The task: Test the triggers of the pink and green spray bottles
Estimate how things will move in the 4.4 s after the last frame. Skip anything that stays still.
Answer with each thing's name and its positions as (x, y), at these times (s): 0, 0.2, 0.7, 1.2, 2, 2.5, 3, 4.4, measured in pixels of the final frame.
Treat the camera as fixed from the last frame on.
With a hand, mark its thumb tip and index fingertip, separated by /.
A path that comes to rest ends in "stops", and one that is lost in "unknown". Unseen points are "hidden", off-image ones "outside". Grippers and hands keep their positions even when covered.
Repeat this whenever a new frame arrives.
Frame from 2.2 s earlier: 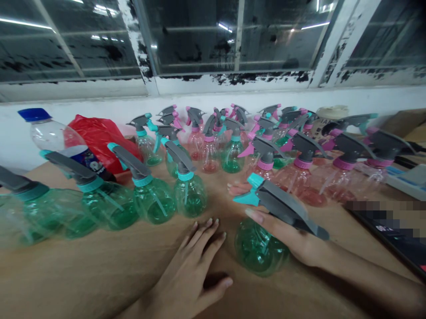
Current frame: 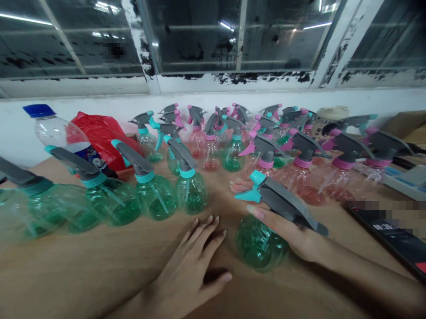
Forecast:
green spray bottle: (266, 224) (266, 224) (266, 224) (266, 224) (266, 224) (267, 224) (265, 225) (225, 175)
pink spray bottle: (265, 167) (265, 167) (265, 167) (265, 167) (265, 167) (265, 167) (265, 167) (258, 175)
right hand: (248, 211)/(236, 192) (248, 212)/(238, 191) (249, 210)/(238, 189) (248, 209)/(236, 189) (249, 211)/(238, 189) (249, 209)/(240, 186) (250, 222)/(265, 229) (227, 189)/(240, 171)

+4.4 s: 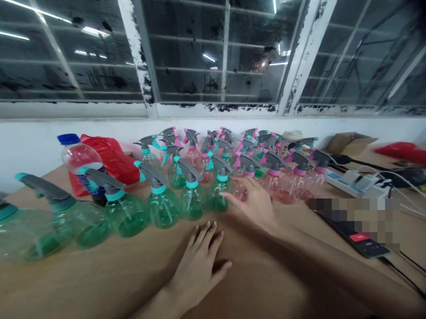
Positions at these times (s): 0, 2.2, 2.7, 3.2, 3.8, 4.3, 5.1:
pink spray bottle: (246, 182) (278, 210) (269, 205) (266, 206) (267, 203) stops
left hand: (229, 264)/(223, 235) (251, 271)/(248, 229) (251, 275)/(246, 231) (252, 275)/(248, 229) (252, 272)/(249, 230) stops
right hand: (225, 194)/(233, 180) (267, 200)/(266, 198) (259, 192)/(263, 199) (255, 195)/(248, 190) (255, 193)/(249, 187) (256, 193)/(250, 187) (257, 194)/(253, 191)

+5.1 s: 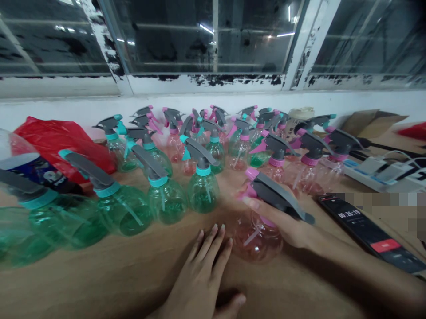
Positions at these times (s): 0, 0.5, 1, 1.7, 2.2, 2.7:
right hand: (244, 201)/(240, 195) (243, 202)/(235, 184) (243, 203)/(234, 186) (244, 200)/(241, 196) (244, 199)/(238, 183) (244, 199)/(239, 186)

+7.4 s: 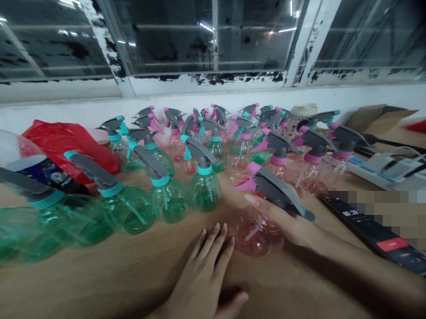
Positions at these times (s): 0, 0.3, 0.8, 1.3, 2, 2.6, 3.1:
pink spray bottle: (263, 215) (265, 217) (264, 223) (246, 189) (238, 170) stops
pink spray bottle: (277, 167) (277, 167) (277, 167) (277, 167) (273, 168) (271, 167) (309, 234)
left hand: (238, 293)/(237, 241) (240, 293)/(236, 241) (243, 287)/(234, 239) (242, 288)/(234, 241) (238, 285)/(235, 241) (237, 268)/(239, 239) (281, 264)/(264, 211)
right hand: (247, 199)/(247, 193) (245, 218)/(243, 192) (265, 243)/(273, 191) (244, 197)/(252, 180) (245, 181)/(250, 165) (266, 172)/(279, 157) (297, 248)/(307, 213)

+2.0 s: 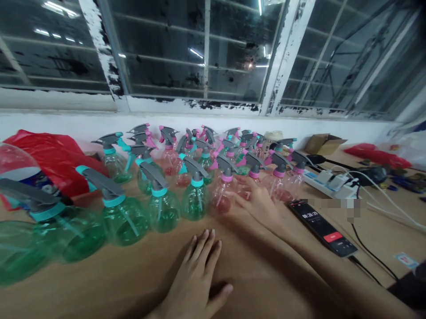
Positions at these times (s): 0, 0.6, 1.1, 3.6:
pink spray bottle: (252, 181) (251, 181) (276, 228) hidden
left hand: (226, 284)/(223, 244) (225, 267)/(227, 241) (259, 258)/(246, 215) (206, 296)/(207, 248)
right hand: (231, 192)/(235, 178) (247, 184)/(257, 173) (268, 239)/(275, 215) unknown

